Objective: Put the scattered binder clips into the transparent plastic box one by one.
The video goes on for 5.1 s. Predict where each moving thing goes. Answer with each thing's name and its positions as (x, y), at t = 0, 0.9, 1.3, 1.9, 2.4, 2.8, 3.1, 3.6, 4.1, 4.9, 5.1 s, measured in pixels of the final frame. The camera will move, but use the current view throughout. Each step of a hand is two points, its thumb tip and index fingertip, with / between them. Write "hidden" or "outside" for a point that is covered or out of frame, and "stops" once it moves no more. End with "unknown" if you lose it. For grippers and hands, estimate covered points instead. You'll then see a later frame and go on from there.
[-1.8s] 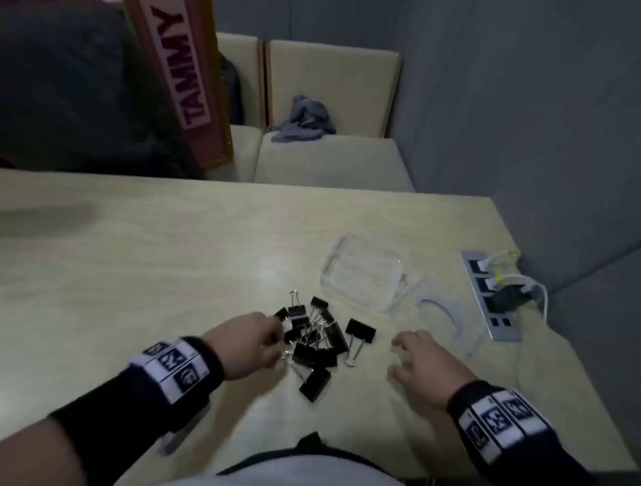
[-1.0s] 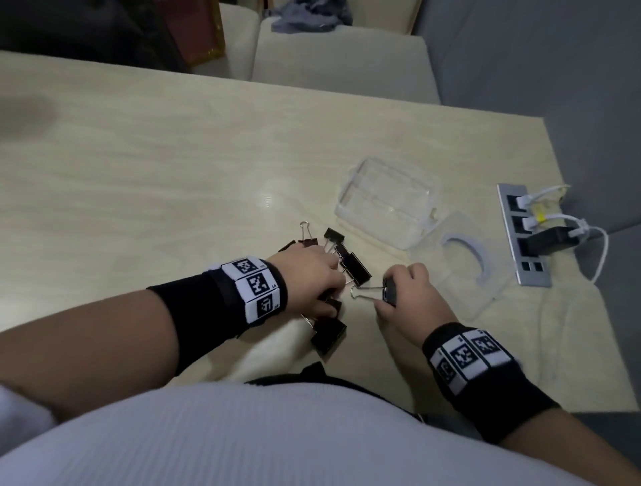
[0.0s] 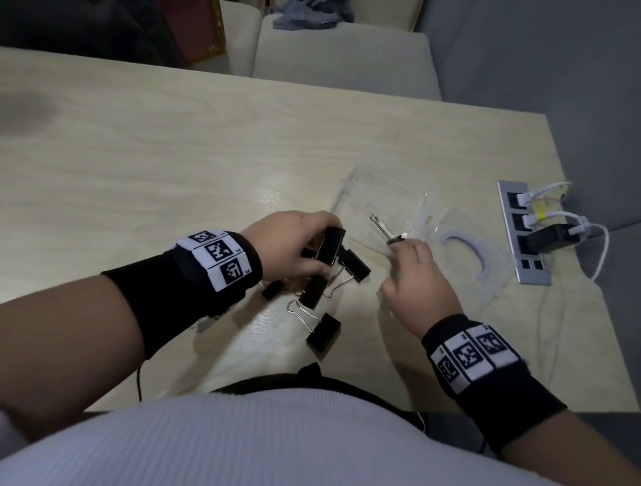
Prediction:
large black binder clip: (330, 246) (367, 216) (370, 211) (347, 230) (341, 229) (339, 228) (338, 221) stops
large black binder clip: (354, 266) (354, 266) (354, 266) (354, 266) (374, 274) (383, 284) (394, 240) (383, 237) stops
large black binder clip: (322, 334) (322, 334) (322, 334) (322, 334) (322, 334) (322, 334) (322, 334) (320, 340) (362, 317) (409, 255) (411, 236)
large black binder clip: (312, 292) (312, 292) (312, 292) (312, 292) (312, 292) (312, 292) (312, 292) (311, 300) (323, 258) (356, 225) (355, 223)
left hand: (330, 269)/(337, 228) (373, 242)/(365, 204) (374, 236)/(378, 191) (348, 248)/(349, 212) (340, 227)/(335, 221) (338, 227)/(333, 225) (333, 237)/(333, 233) (296, 322)/(316, 296) (335, 275)/(337, 248) (343, 227)/(344, 202) (338, 224)/(334, 222)
right hand: (392, 280)/(392, 249) (371, 291)/(366, 273) (403, 247)/(391, 226) (390, 246)/(382, 239) (377, 298)/(376, 289) (376, 299)/(378, 286) (389, 249)/(391, 231) (327, 363)/(327, 339) (356, 330)/(362, 308) (397, 266)/(408, 251) (397, 245)/(412, 232)

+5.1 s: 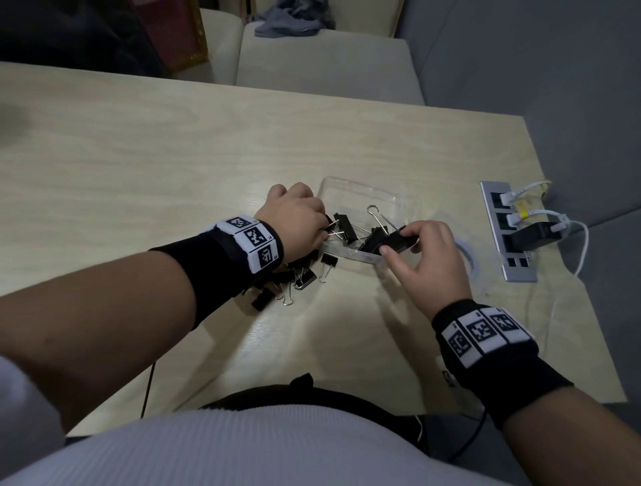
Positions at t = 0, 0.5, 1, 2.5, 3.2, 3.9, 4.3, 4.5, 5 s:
large black binder clip: (400, 240) (391, 236) (393, 227) (352, 227) stops
large black binder clip: (345, 228) (355, 232) (356, 237) hidden hidden hidden hidden hidden hidden
small black binder clip: hidden hidden hidden (325, 260) (326, 268) (338, 279) (387, 205) (376, 201) (376, 201)
small black binder clip: hidden hidden hidden hidden hidden (281, 258) (285, 260) (285, 261) (308, 204)
small black binder clip: hidden hidden hidden hidden hidden hidden (339, 283) (339, 283) (347, 272)
left hand: (327, 231)/(323, 228) (336, 247)/(330, 242) (331, 244)/(323, 244) (292, 216)/(299, 205) (275, 298)/(293, 256) (279, 269)/(280, 249) (278, 270)/(280, 248) (281, 272)/(284, 250) (308, 218)/(307, 216)
right hand: (386, 249)/(401, 236) (378, 237)/(390, 226) (384, 228)/(394, 219) (343, 271)/(335, 266) (327, 296)/(312, 268) (331, 279)/(336, 274) (381, 198)/(383, 214) (389, 188)/(395, 191) (340, 299)/(326, 282)

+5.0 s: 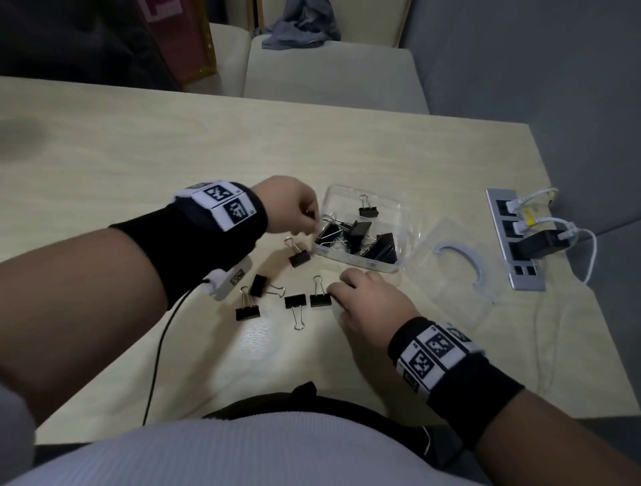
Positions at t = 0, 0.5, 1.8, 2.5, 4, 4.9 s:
transparent plastic box: (362, 227) (362, 227) (362, 227) (362, 227) (362, 227) (353, 247)
small black binder clip: (312, 213) (396, 216) stops
small black binder clip: (295, 302) (295, 302) (349, 190) (337, 203) stops
small black binder clip: (320, 299) (320, 299) (320, 299) (337, 291) hidden hidden
small black binder clip: (351, 280) (359, 268) hidden hidden hidden hidden
small black binder clip: (363, 302) (363, 302) (385, 206) (368, 212) hidden hidden
small black binder clip: (259, 286) (259, 286) (259, 286) (278, 292) hidden hidden
left hand: (313, 227)/(312, 225) (311, 221)/(316, 211) (341, 186)/(330, 165) (283, 295)/(282, 276) (308, 222)/(317, 206) (311, 253)/(309, 224)
right hand: (345, 307)/(331, 290) (353, 275)/(349, 260) (372, 207)/(384, 192) (346, 293)/(343, 287) (298, 293)/(284, 266) (394, 224)/(398, 206)

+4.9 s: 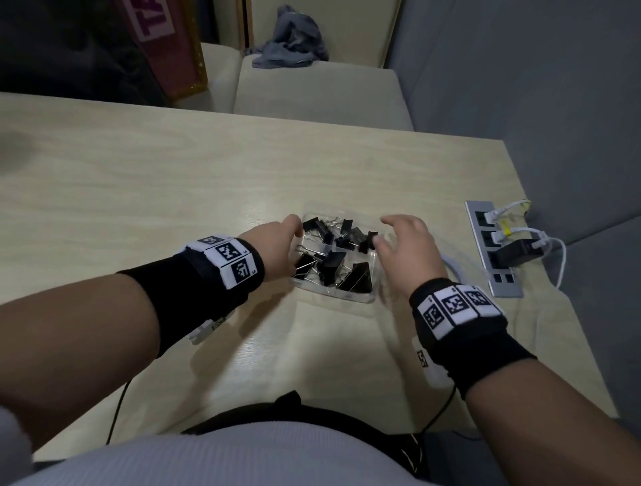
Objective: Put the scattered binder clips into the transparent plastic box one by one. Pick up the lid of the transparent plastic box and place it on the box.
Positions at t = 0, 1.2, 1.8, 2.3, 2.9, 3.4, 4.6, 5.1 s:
transparent lid with handle: (454, 269) (422, 297) (418, 233) (329, 248) (328, 244) (329, 255) (328, 250) (336, 248)
left hand: (297, 262)/(296, 235) (299, 307)/(303, 230) (294, 234)/(292, 210) (301, 219)/(296, 222) (298, 222)/(289, 194) (294, 230)/(282, 219) (300, 229)/(299, 195) (338, 290)/(342, 223)
right hand: (377, 234)/(381, 217) (439, 294)/(468, 296) (441, 242)/(461, 238) (367, 224)/(393, 191) (375, 247)/(381, 245) (383, 251)/(385, 241) (378, 253)/(377, 244) (382, 255)/(379, 248)

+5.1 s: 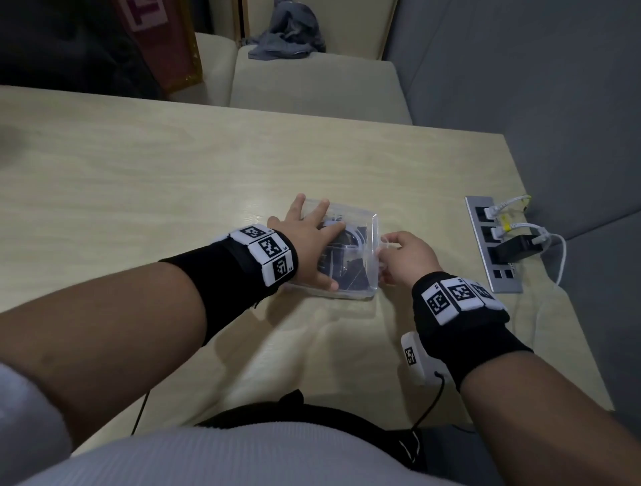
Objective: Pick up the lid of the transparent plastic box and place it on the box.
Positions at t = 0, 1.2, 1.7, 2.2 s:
left hand: (339, 287)/(342, 219) (306, 241)/(305, 210) (307, 244)/(276, 250) (305, 241)/(277, 241)

